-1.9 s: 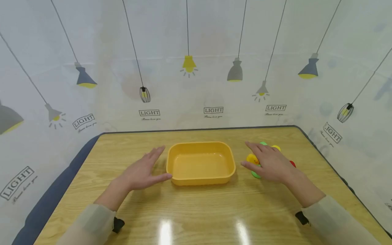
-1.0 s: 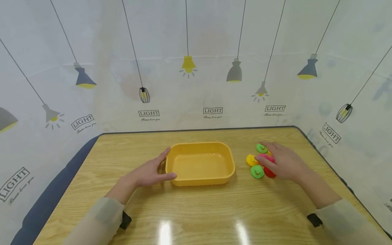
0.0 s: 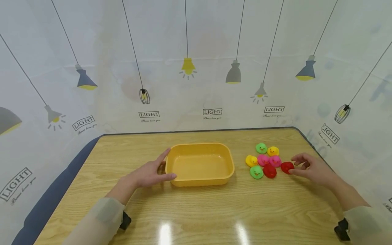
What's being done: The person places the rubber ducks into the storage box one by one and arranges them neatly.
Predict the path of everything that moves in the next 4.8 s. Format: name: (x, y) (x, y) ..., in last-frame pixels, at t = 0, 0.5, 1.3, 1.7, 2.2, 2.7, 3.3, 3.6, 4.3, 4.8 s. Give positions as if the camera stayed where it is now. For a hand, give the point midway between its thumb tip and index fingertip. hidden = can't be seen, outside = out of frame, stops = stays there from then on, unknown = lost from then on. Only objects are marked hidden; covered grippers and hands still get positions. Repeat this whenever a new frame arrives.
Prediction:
red rubber duck: (287, 167) (287, 167) (283, 159) (269, 158) (249, 153) (225, 151) (198, 154) (189, 157) (182, 161) (180, 162)
right hand: (285, 163) (283, 165) (280, 158) (267, 157) (248, 153) (225, 151) (199, 153) (190, 156) (183, 160) (182, 159)

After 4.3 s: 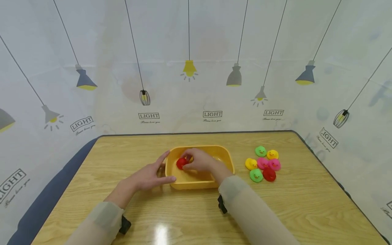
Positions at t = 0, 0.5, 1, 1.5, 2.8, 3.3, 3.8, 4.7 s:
right hand: (183, 162) (182, 162) (182, 161) (182, 161) (213, 153) (246, 160) (267, 169) (267, 176)

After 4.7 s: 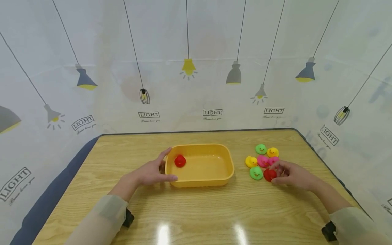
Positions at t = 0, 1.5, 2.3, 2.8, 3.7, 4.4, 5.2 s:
red rubber duck: (270, 175) (223, 156) (196, 157) (193, 160) stops
right hand: (267, 174) (224, 155) (197, 156) (194, 159) stops

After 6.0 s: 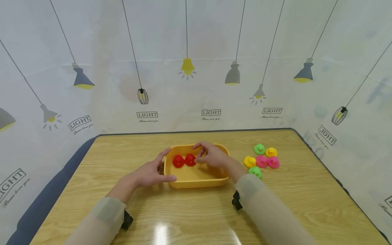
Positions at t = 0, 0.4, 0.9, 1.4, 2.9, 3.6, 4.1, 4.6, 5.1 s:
green rubber duck: (255, 172) (255, 172) (255, 172) (255, 172) (252, 174) (234, 157) (215, 154) (203, 154) (202, 156)
right hand: (194, 153) (204, 150) (232, 153) (255, 164) (252, 173) (234, 157) (216, 155) (204, 153) (203, 155)

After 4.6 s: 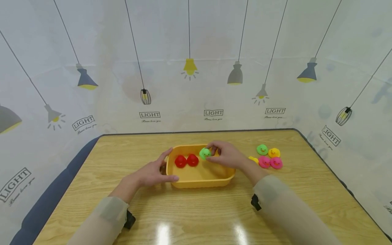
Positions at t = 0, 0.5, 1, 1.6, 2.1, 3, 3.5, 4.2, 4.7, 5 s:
right hand: (206, 153) (205, 155) (205, 157) (206, 158) (205, 158) (206, 154) (219, 151) (253, 158) (272, 163) (276, 162)

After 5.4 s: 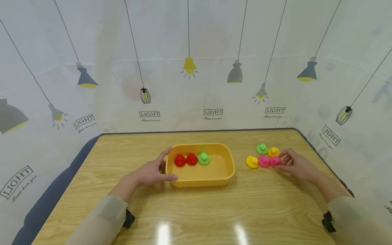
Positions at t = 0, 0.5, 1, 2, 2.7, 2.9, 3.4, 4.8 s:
pink rubber duck: (276, 162) (276, 163) (276, 163) (265, 156) (235, 151) (229, 150) (218, 152) (215, 158)
right hand: (273, 161) (273, 161) (273, 162) (263, 156) (236, 151) (229, 151) (219, 152) (216, 156)

